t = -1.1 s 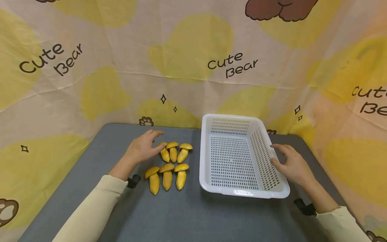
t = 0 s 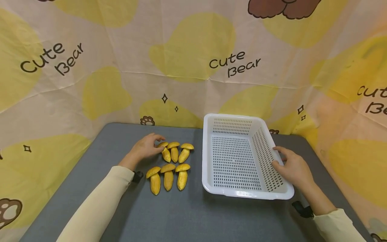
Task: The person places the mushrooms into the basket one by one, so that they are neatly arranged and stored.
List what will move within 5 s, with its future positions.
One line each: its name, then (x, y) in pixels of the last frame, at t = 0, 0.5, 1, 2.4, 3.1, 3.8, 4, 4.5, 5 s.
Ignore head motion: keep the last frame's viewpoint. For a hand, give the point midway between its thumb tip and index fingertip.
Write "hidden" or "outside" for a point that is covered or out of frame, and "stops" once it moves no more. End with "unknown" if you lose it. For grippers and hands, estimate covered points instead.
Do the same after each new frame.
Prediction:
yellow mushroom: (166, 153) (166, 153) (166, 152) (161, 140) (175, 131) (202, 125) (210, 127) (219, 132) (219, 138)
left hand: (162, 144) (163, 145) (163, 145) (158, 132) (172, 123) (199, 117) (208, 119) (219, 125) (221, 131)

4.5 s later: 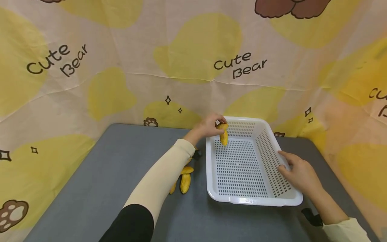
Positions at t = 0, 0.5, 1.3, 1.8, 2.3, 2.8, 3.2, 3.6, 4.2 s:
yellow mushroom: (224, 134) (223, 141) (220, 145) (220, 146) (218, 149) stops
left hand: (223, 128) (225, 133) (223, 138) (222, 138) (222, 137) (223, 126) (213, 126) (200, 134) (184, 140)

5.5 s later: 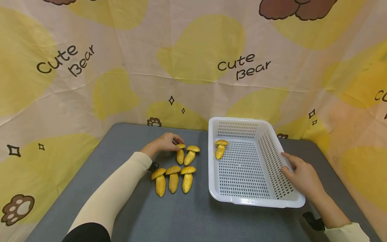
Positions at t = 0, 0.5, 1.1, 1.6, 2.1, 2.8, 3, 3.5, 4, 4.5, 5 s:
yellow mushroom: (180, 154) (180, 155) (178, 153) (180, 150) (184, 146) (197, 138) (202, 135) (216, 130) (233, 129) (248, 135) (249, 142)
left hand: (180, 147) (179, 148) (178, 145) (179, 142) (183, 137) (194, 129) (198, 126) (214, 121) (232, 120) (247, 126) (249, 134)

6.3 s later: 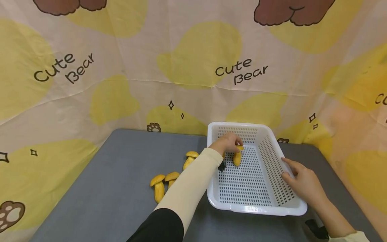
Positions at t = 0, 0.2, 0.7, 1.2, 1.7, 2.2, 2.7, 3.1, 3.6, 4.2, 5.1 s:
left hand: (239, 149) (238, 149) (237, 149) (238, 148) (246, 140) (244, 136) (235, 136) (220, 135) (205, 137) (199, 151) (196, 157)

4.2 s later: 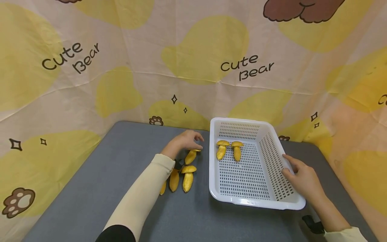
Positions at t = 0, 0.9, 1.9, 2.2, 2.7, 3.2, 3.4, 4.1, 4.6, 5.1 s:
yellow mushroom: (192, 156) (193, 156) (196, 148) (198, 144) (203, 138) (212, 132) (218, 131) (240, 134) (247, 140) (250, 146)
left hand: (201, 145) (198, 150) (201, 142) (203, 138) (207, 130) (216, 124) (221, 122) (244, 125) (251, 132) (254, 138)

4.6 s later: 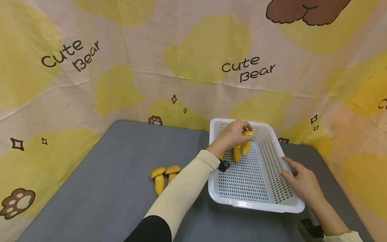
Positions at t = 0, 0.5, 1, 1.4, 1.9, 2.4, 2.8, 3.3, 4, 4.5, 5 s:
yellow mushroom: (247, 143) (250, 148) (251, 148) (252, 151) (252, 152) stops
left hand: (250, 134) (254, 140) (256, 142) (256, 144) (256, 146) (254, 147) (256, 146) (259, 140) (262, 128) (245, 130) (228, 135)

